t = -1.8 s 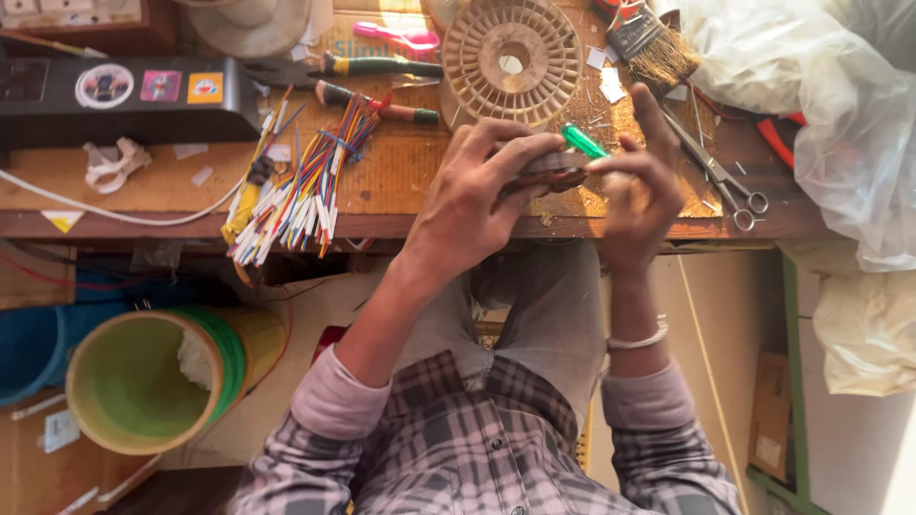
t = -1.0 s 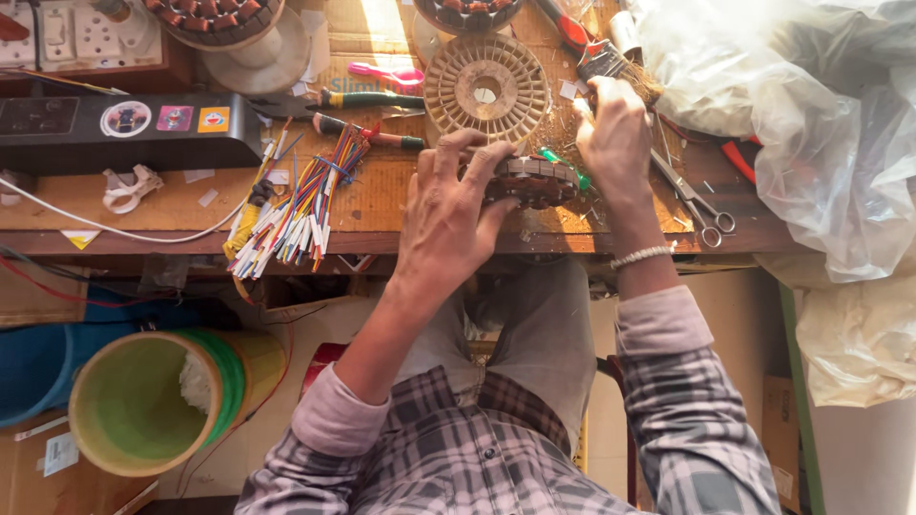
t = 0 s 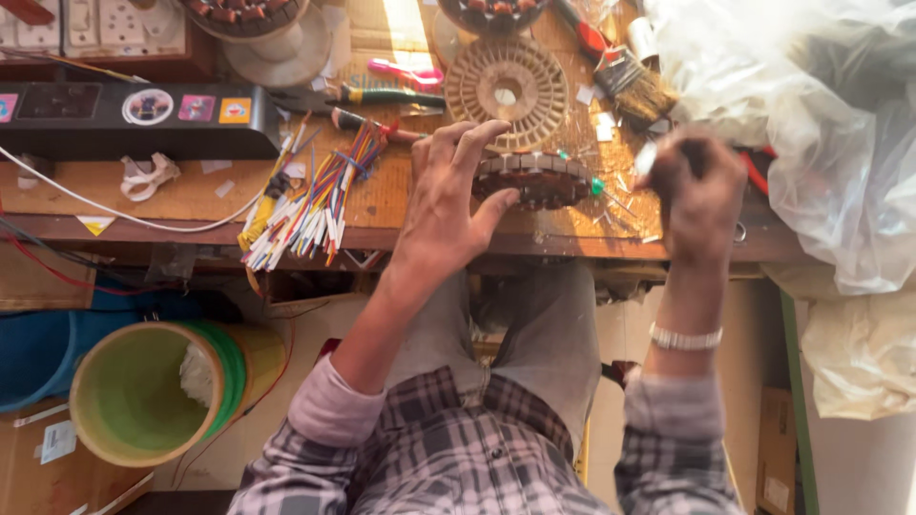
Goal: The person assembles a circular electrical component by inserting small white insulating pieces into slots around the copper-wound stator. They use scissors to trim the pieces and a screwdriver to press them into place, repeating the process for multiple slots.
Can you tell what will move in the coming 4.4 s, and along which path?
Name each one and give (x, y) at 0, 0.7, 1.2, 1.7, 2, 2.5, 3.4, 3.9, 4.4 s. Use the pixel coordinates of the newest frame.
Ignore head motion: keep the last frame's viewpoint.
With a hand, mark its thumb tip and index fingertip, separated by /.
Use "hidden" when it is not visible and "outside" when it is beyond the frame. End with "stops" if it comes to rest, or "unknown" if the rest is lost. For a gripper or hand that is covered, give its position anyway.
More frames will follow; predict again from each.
small white insulating piece: (646, 159) (554, 284) (509, 299) (549, 317) (550, 299) (539, 300) (528, 279) (538, 300) (531, 296)
steel scissors: (701, 199) (701, 199) (706, 220) (672, 337) (555, 356) (541, 352) (589, 345) (560, 344) (534, 351)
left hand: (512, 197)/(501, 120) (540, 284)/(547, 275) (504, 299)/(513, 293) (535, 313)/(544, 307) (541, 294)/(546, 289) (536, 287)/(537, 289) (515, 273)/(521, 265) (529, 296)/(535, 289) (524, 284)/(530, 283)
right hand: (658, 141)/(660, 141) (609, 269)/(614, 261) (720, 270)/(737, 242) (616, 372)/(610, 336) (539, 423)/(523, 370) (518, 428)/(513, 385) (541, 394)/(546, 349) (529, 410)/(523, 355) (516, 429)/(508, 389)

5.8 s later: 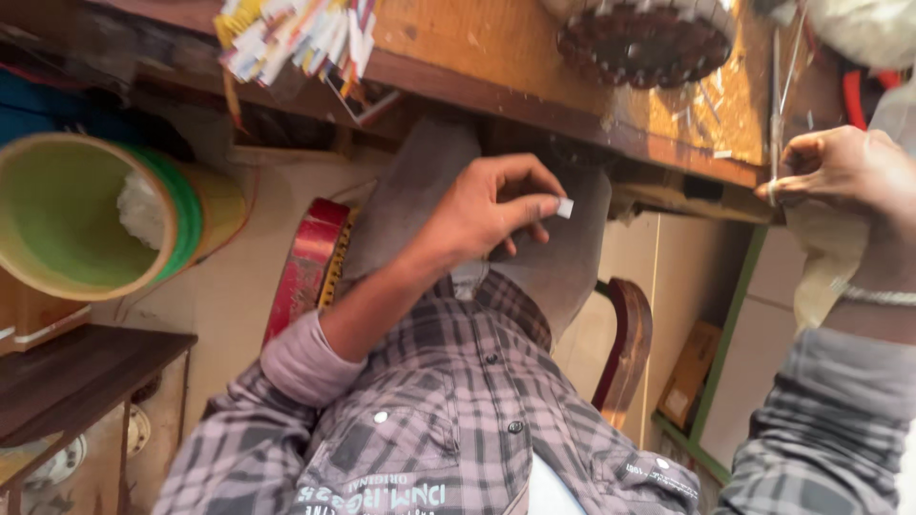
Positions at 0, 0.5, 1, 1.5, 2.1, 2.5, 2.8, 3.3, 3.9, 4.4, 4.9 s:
small white insulating piece: (564, 207) (572, 211) (574, 211) (580, 208) (598, 197) (581, 213) (594, 223) (574, 217) (557, 221) (586, 280) (595, 272)
steel scissors: (776, 129) (830, 116) stops
left hand: (569, 212)/(572, 209) (542, 230)/(547, 226) (563, 212)/(561, 215) (580, 194)/(579, 192) (579, 198)/(585, 185) (584, 219)/(587, 209) (569, 235)/(567, 232) (579, 221)/(581, 221) (573, 231)/(568, 225) (580, 309)/(588, 298) (587, 259)/(583, 245)
right hand: (766, 194)/(792, 180) (580, 221)/(586, 200) (576, 235)/(597, 221) (579, 203)/(591, 191) (594, 197)/(603, 184) (576, 212)/(590, 206) (588, 231)/(613, 225) (575, 223)/(579, 210) (547, 231)/(553, 219) (586, 274)/(577, 272) (593, 270)/(577, 268)

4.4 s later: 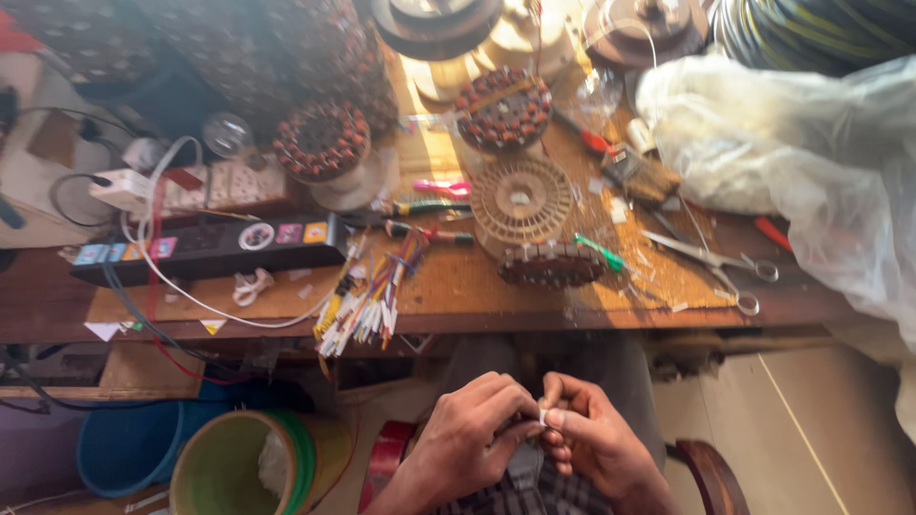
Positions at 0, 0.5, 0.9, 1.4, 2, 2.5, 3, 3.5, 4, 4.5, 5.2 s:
copper-wound stator: (552, 263) (552, 263) (552, 263) (563, 252) (552, 256) (542, 254) (527, 255) (538, 258) (539, 257) (533, 254) (533, 264)
small white insulating piece: (542, 416) (544, 408) (591, 402) (636, 283) (575, 251) (559, 256) (550, 252) (549, 259) (547, 257) (548, 256) hidden
left hand: (531, 437)/(527, 426) (526, 398)/(517, 388) (571, 363)/(576, 311) (560, 266)/(573, 231) (549, 273)/(547, 239) (548, 266)/(553, 226) (545, 267)/(542, 225) (546, 267)/(548, 244) (550, 268)/(541, 239) (551, 267)/(539, 238) (538, 280)/(541, 250)
right hand: (551, 413)/(553, 414) (547, 407)/(544, 410) (598, 399)/(596, 399) (641, 282)/(655, 279) (583, 248)/(585, 242) (571, 253)/(567, 250) (559, 255)/(559, 248) (560, 261)/(560, 255) (557, 259)/(554, 256) (560, 262)/(554, 256) (552, 277)/(534, 272)

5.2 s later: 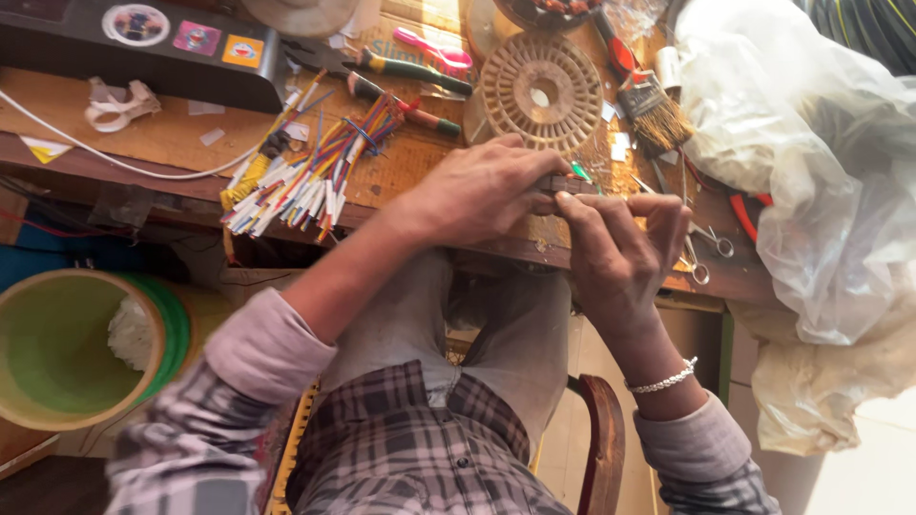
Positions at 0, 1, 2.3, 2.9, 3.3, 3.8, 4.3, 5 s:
copper-wound stator: (555, 187) (550, 223) (553, 222) (543, 206) (542, 205) (560, 210) (565, 224) (555, 220)
green-handled screwdriver: (612, 180) (612, 180) (612, 180) (612, 180) (612, 180) (642, 168) (694, 241) (654, 228)
left hand: (543, 206)/(555, 170) (557, 235)/(537, 193) (555, 238)/(538, 207) (545, 231)/(530, 175) (546, 220)/(532, 185) (561, 246)/(565, 203) (566, 262)/(570, 218) (563, 261)/(575, 218)
right hand: (573, 210)/(561, 201) (546, 239)/(575, 198) (551, 238)/(572, 213) (541, 223)/(567, 192) (539, 222)/(563, 191) (638, 192)/(654, 159) (643, 238)/(677, 215) (602, 226)/(639, 223)

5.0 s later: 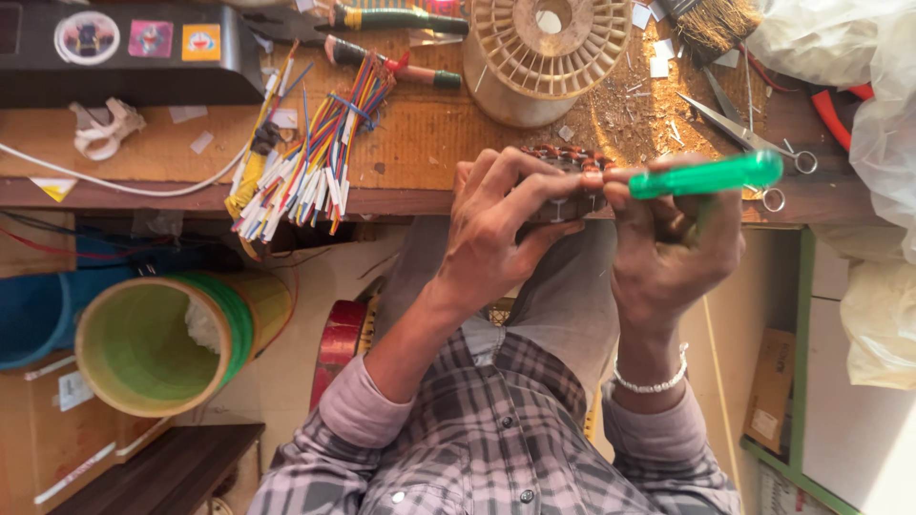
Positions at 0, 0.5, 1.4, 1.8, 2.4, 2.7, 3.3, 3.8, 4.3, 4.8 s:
copper-wound stator: (558, 182) (553, 188) (559, 173) (558, 179) (559, 178) (560, 185) (574, 164) (543, 211) (548, 226) (539, 216)
green-handled screwdriver: (680, 179) (652, 172) (702, 215) (678, 208) (695, 200) (682, 222) (704, 203) (632, 132) stops
left hand: (574, 227)/(580, 177) (570, 216)/(571, 165) (562, 199)/(575, 145) (575, 208)/(579, 148) (581, 205)/(589, 152) (578, 197)/(586, 143) (563, 198)/(568, 147) (541, 254)/(556, 216) (525, 277)/(545, 250) (526, 284)/(548, 262)
right hand: (616, 181)/(662, 173) (595, 169)/(635, 154) (640, 192)/(689, 186) (616, 190)/(661, 180) (634, 193)/(673, 174) (625, 201)/(668, 188) (648, 186)/(683, 177) (725, 137)/(754, 117) (633, 275)/(641, 211) (569, 264)/(572, 193)

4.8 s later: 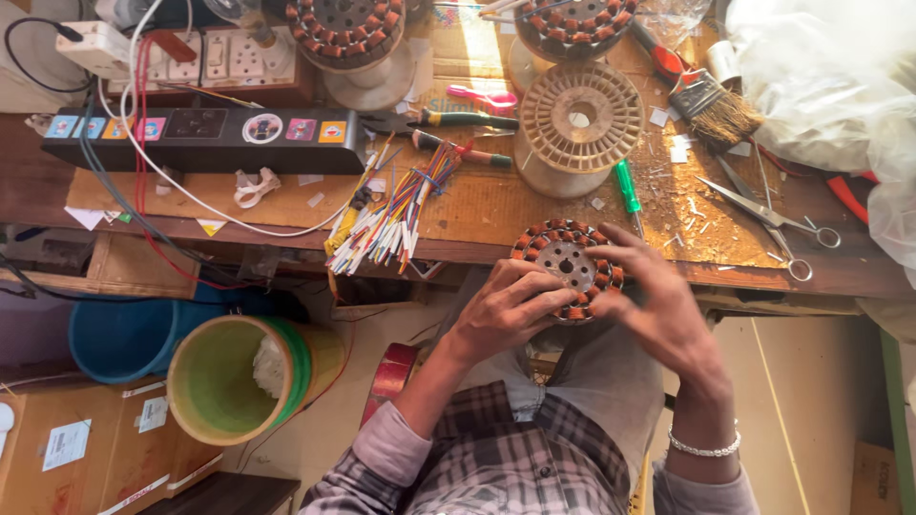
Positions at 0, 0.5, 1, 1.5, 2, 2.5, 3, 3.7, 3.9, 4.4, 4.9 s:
copper-wound stator: (567, 267) (549, 260) (593, 260) (773, 347) (797, 368) (773, 337) (544, 222) (513, 215) (511, 210) (530, 216) (530, 232)
beige ribbed plastic spool: (577, 124) (577, 124) (577, 124) (668, 131) (673, 119) stops
left hand: (557, 326)/(574, 302) (543, 295)/(534, 259) (519, 210)/(506, 159) (619, 150)/(624, 132) (557, 68)/(536, 63) (509, 64)/(489, 50) (403, 288)/(410, 282) (466, 333)/(475, 325) (455, 333)/(466, 327) (447, 357)/(449, 339) (413, 244)/(378, 206)
right hand: (592, 307)/(593, 250) (544, 340)/(528, 216) (590, 316)/(633, 191) (833, 433)/(794, 330) (865, 431)/(822, 311) (788, 417)/(781, 315) (543, 277)/(548, 177) (496, 256)/(497, 160) (490, 263)/(478, 160) (563, 260)/(490, 214) (569, 283)/(476, 251)

